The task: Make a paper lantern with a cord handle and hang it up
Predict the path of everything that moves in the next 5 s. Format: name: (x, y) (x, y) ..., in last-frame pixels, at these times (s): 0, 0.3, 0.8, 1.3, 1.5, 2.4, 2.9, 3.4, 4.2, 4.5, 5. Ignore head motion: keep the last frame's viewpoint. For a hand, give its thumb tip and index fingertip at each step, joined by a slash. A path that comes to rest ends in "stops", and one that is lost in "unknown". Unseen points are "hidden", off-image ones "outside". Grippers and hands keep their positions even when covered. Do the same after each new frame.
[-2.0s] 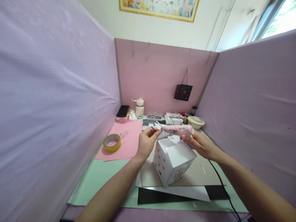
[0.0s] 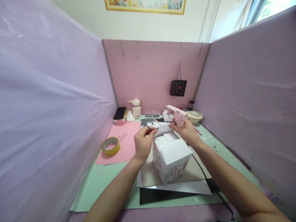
pink hot glue gun: (178, 114) (185, 114) (214, 147) hidden hidden (221, 145) stops
right hand: (169, 124)/(173, 124) (176, 123)/(178, 122) (216, 151)/(218, 150) (184, 128)/(182, 123) (167, 125)/(166, 122) (164, 128)/(163, 124) stops

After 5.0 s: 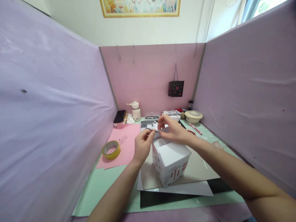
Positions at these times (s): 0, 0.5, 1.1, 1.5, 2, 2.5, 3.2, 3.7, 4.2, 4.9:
thin black cord handle: (149, 129) (149, 130) (149, 129) (149, 130) (149, 130) (149, 129) (152, 130) (153, 131) (156, 128) (168, 117)
left hand: (154, 132)/(156, 133) (154, 133)/(156, 133) (155, 133)/(156, 133) (154, 134)/(156, 132) (154, 133)/(155, 134) (154, 133)/(155, 134) (154, 134)/(156, 132) (154, 135)/(154, 134) (152, 120)/(157, 127) (157, 122)/(156, 120)
right hand: (162, 132)/(160, 125) (161, 132)/(160, 125) (160, 131)/(160, 124) (161, 132)/(159, 125) (161, 132)/(159, 125) (160, 133)/(159, 125) (161, 133)/(159, 125) (169, 123)/(164, 121) (161, 131)/(155, 124) (176, 116)/(174, 113)

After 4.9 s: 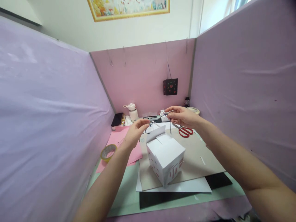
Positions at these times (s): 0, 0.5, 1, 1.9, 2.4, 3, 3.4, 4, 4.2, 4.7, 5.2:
pink hot glue gun: (216, 143) (216, 143) (216, 143) (216, 143) (216, 143) (216, 143) (216, 143) (223, 148) (224, 148) (227, 147) (227, 147)
thin black cord handle: (160, 117) (162, 114) (167, 124) (168, 125) (169, 127) (169, 127) (168, 127) (166, 126) (167, 126) (168, 128) (168, 131)
left hand: (150, 124)/(149, 122) (161, 123)/(161, 124) (163, 119)/(164, 123) (161, 121)/(164, 123) (164, 128)/(163, 128) (164, 126)/(164, 128) (163, 126)/(164, 129) (161, 125)/(161, 127) (162, 125)/(161, 127) (166, 127)/(163, 125) (167, 132)/(167, 131)
right hand: (167, 116)/(166, 113) (166, 111)/(167, 108) (166, 120)/(162, 115) (171, 123)/(170, 125) (171, 125)/(171, 127) (171, 125)/(170, 127) (171, 125)/(170, 127) (214, 139)/(215, 138) (211, 139)/(209, 138) (170, 127)/(169, 129) (169, 131)/(168, 133)

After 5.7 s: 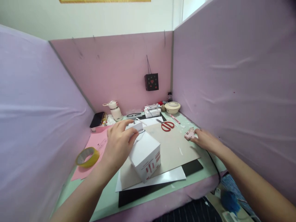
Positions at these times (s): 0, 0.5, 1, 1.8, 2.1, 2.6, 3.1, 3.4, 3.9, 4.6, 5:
pink hot glue gun: (191, 134) (193, 123) (158, 128) (153, 129) (154, 129) (154, 129) (164, 126) (188, 135) (194, 140) stops
thin black cord handle: (142, 131) (140, 131) (140, 130) (139, 131) (139, 132) (139, 132) (140, 132) (140, 132) (143, 132) (147, 127) (146, 125)
left hand: (136, 132)/(137, 135) (134, 132)/(135, 134) (133, 129)/(136, 131) (133, 129)/(136, 132) (133, 129)/(136, 131) (133, 129)/(136, 132) (134, 130)/(136, 132) (135, 131)/(137, 133) (137, 130)/(139, 132) (135, 129)/(136, 123) (139, 125)/(142, 125)
right hand: (190, 137)/(193, 134) (194, 129)/(193, 129) (159, 132)/(158, 131) (156, 132)/(155, 133) (156, 132)/(155, 134) (156, 132)/(157, 134) (167, 130)/(167, 130) (189, 140)/(191, 140) (147, 129)/(147, 130) (147, 125)/(148, 128) (148, 123)/(148, 126)

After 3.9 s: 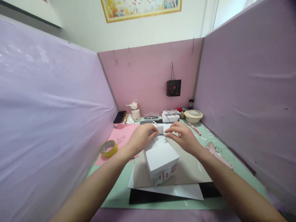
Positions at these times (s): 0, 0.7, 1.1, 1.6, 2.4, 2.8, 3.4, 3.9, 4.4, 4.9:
thin black cord handle: (162, 135) (166, 131) (165, 129) (165, 129) (164, 130) (164, 129) (165, 131) (166, 132) (166, 132) (165, 137)
left hand: (157, 132)/(158, 134) (154, 131)/(156, 126) (158, 128)/(161, 128) (160, 129)/(161, 130) (160, 131)/(160, 131) (160, 130)/(161, 132) (160, 130)/(161, 132) (159, 131)/(161, 133) (157, 132)/(159, 135) (150, 145)/(158, 144)
right hand: (167, 133)/(166, 134) (167, 130)/(167, 132) (168, 128)/(167, 130) (167, 128)/(167, 131) (167, 129)/(167, 133) (167, 129)/(167, 133) (167, 129)/(167, 132) (168, 128)/(167, 131) (169, 131)/(168, 134) (173, 141)/(163, 137)

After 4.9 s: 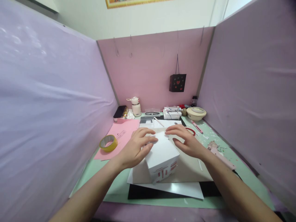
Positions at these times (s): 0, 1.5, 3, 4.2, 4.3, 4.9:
pink hot glue gun: (222, 157) hidden hidden (169, 143) (169, 143) (172, 144)
white paper lantern with cutouts: (162, 157) (159, 153) (159, 152) (153, 159) stops
thin black cord handle: (166, 135) (146, 140) (154, 129) (147, 129) stops
left hand: (151, 143)/(159, 142) (154, 183)/(148, 138) (144, 133)/(148, 136) (144, 133)/(150, 134) (144, 133)/(150, 134) (144, 133)/(148, 136)
right hand: (176, 139)/(165, 134) (198, 141)/(194, 134) unknown

